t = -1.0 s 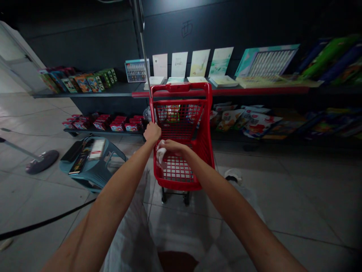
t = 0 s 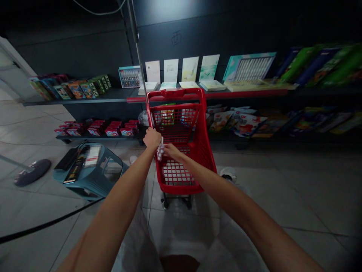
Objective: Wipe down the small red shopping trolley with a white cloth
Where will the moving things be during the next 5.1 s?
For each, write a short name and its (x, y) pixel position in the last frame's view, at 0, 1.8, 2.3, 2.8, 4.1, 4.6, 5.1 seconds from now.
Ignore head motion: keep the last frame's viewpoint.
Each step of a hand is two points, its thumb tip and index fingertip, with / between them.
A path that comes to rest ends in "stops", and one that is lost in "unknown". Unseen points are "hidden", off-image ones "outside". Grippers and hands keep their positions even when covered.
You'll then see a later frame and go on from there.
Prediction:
small red shopping trolley: (180, 144) (181, 142) (179, 142) (177, 141) (180, 144) (183, 145) (189, 146)
white cloth: hidden (193, 136) (195, 138) (186, 176) (180, 184) (199, 160) (197, 167)
left hand: (155, 129)/(152, 130) (157, 128)/(155, 129) (154, 128)/(152, 129) (153, 128)/(152, 128) (157, 126)/(156, 128) (164, 124)/(162, 126) (170, 123)/(169, 121)

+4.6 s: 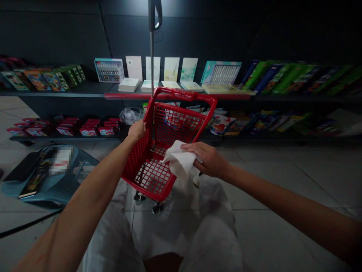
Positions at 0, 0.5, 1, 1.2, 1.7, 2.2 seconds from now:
small red shopping trolley: (165, 145) (171, 146) (167, 142) (166, 141) (170, 135) (175, 132)
white cloth: (180, 159) (179, 167) (171, 162) (170, 160) (168, 150) (185, 135)
left hand: (146, 123)/(144, 125) (152, 123)/(151, 120) (156, 168)/(150, 178) (153, 178)/(150, 184) (150, 163)/(147, 169) (148, 154)/(145, 160)
right hand: (189, 160)/(182, 153) (176, 174)/(175, 170) (164, 170)/(167, 168) (164, 167)/(167, 166) (165, 154)/(166, 155) (185, 141)/(184, 140)

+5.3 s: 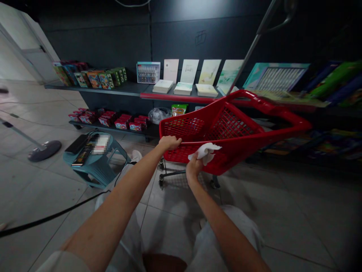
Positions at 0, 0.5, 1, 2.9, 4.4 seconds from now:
white cloth: (206, 152) (181, 153) (264, 163) (212, 152) (182, 158)
right hand: (198, 152)/(194, 152) (180, 156)/(177, 154) (263, 163)/(257, 160) (205, 151)/(202, 150) (182, 156)/(180, 156)

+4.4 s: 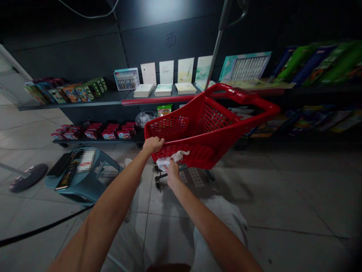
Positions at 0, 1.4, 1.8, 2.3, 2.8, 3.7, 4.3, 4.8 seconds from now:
small red shopping trolley: (199, 131) (198, 132) (198, 132) (195, 133) (194, 133) (202, 134) (193, 137) (192, 138)
white cloth: (171, 160) (173, 163) (174, 164) (222, 154) (230, 133) (182, 143) (203, 138) (206, 139)
left hand: (163, 139)/(159, 145) (164, 141)/(160, 148) (164, 141)/(160, 148) (163, 141)/(159, 148) (162, 141)/(159, 148) (156, 141)/(152, 147) (145, 140)/(142, 149) (142, 141)/(140, 148)
right hand: (171, 158)/(169, 159) (172, 162)/(171, 162) (177, 161)/(176, 159) (225, 152)/(221, 149) (218, 139)/(215, 134) (179, 151)/(175, 142) (199, 145)/(196, 139) (201, 146)/(197, 139)

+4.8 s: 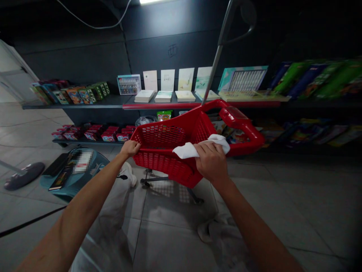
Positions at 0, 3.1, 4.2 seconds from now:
small red shopping trolley: (188, 145) (179, 147) (183, 153)
white cloth: (201, 147) (238, 146) hidden
left hand: (140, 145)/(137, 152) (149, 141)/(153, 137) (147, 142)/(154, 141)
right hand: (196, 153)/(192, 146) (251, 151)/(235, 136) unknown

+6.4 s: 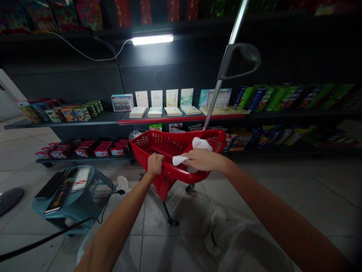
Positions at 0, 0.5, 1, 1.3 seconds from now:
white cloth: (195, 149) (202, 149) (202, 154) (192, 166)
right hand: (184, 161)/(183, 163) (197, 161)/(195, 165) (202, 172)/(191, 160) (200, 184)/(187, 168)

